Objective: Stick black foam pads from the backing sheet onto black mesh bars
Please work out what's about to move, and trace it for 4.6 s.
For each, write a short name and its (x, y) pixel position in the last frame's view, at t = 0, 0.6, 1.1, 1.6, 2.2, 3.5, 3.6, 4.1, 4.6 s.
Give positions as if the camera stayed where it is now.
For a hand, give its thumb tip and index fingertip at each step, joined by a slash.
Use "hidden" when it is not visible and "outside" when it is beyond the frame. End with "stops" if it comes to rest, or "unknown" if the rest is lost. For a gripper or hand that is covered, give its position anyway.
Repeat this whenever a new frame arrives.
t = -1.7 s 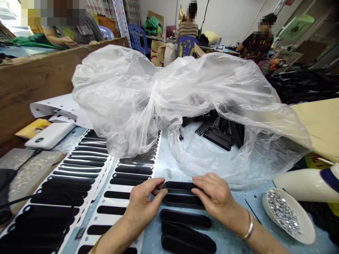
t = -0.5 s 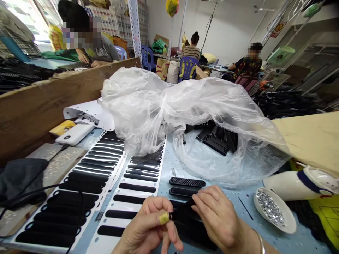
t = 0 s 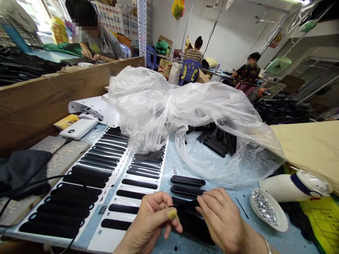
black foam pad: (185, 204) (176, 216) (174, 224) (171, 240) (175, 246) outside outside outside outside
left hand: (179, 209)/(173, 210) (163, 215)/(168, 216) (163, 224)/(162, 226) (158, 243)/(157, 241) (154, 251)/(157, 248) outside outside outside outside
right hand: (203, 208)/(194, 202) (188, 227)/(185, 224) (191, 233)/(186, 227) (188, 241)/(185, 235) outside/(190, 246) outside outside outside outside

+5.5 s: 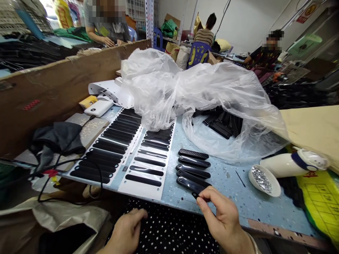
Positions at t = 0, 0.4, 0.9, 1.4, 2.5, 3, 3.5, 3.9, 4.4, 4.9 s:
black foam pad: (201, 198) (194, 210) (188, 216) (189, 186) (209, 147) (193, 149) stops
left hand: (143, 227)/(148, 223) (129, 209)/(125, 206) (124, 203)/(148, 249) (192, 182)/(186, 189) (184, 147)/(181, 146) (181, 150)/(182, 148) (181, 150)/(183, 148) stops
right hand: (203, 198)/(201, 206) (196, 209)/(195, 218) (192, 219)/(190, 224) (195, 184)/(191, 185) (216, 151)/(212, 150) (203, 151)/(200, 148) (201, 152)/(197, 149) stops

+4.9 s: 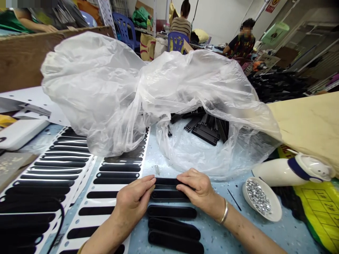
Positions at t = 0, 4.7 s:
left hand: (152, 185)/(159, 180) (170, 216)/(171, 198)
right hand: (178, 184)/(174, 182) (200, 178)/(196, 176)

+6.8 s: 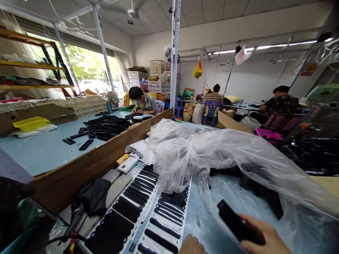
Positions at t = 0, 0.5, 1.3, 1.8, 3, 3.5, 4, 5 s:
bunch of black mesh bars: (237, 224) outside (227, 253) outside hidden hidden outside outside
bunch of black mesh bars: hidden hidden hidden hidden (247, 176) (250, 206) (222, 231) (223, 235)
right hand: (244, 238)/(235, 216) outside/(227, 243) (244, 249)/outside outside (243, 177)/(243, 178) (255, 225)/(256, 225) outside/(230, 233) (243, 248)/(237, 236)

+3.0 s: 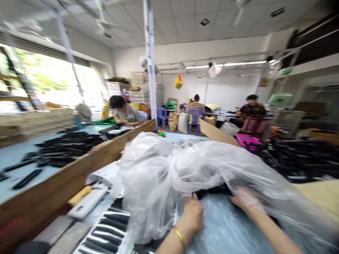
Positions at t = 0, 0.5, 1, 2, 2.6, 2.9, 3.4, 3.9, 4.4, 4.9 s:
bunch of black mesh bars: (231, 192) (240, 234) outside outside outside outside outside outside outside outside
left hand: (204, 208)/(203, 201) (210, 227)/(207, 226) outside outside outside outside outside outside outside outside
right hand: (227, 194)/(227, 195) outside outside outside outside outside outside outside outside outside

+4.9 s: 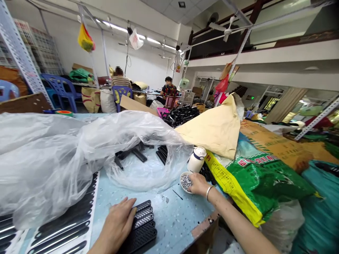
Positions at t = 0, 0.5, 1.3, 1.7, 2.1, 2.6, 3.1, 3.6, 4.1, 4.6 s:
bunch of black mesh bars: (141, 231) (134, 245) stops
bunch of black mesh bars: (142, 211) (132, 222) stops
pinch of small silver nuts: hidden (188, 187) (161, 207) (133, 227) stops
left hand: (133, 210)/(136, 205) (130, 209)/(135, 208) (105, 236)/(109, 219) (107, 237)/(111, 220) (107, 236)/(111, 220) (112, 231)/(118, 223) (119, 224)/(125, 225) (107, 240)/(122, 221) (105, 246)/(123, 222) (104, 244)/(123, 222)
right hand: (185, 182)/(187, 180) (188, 186)/(189, 188) (157, 205)/(157, 209) (133, 233)/(129, 234) (137, 216)/(131, 219) (146, 211)/(142, 214) (141, 214)/(139, 217) (146, 214)/(141, 215) (159, 214)/(148, 211) (158, 214)/(149, 210)

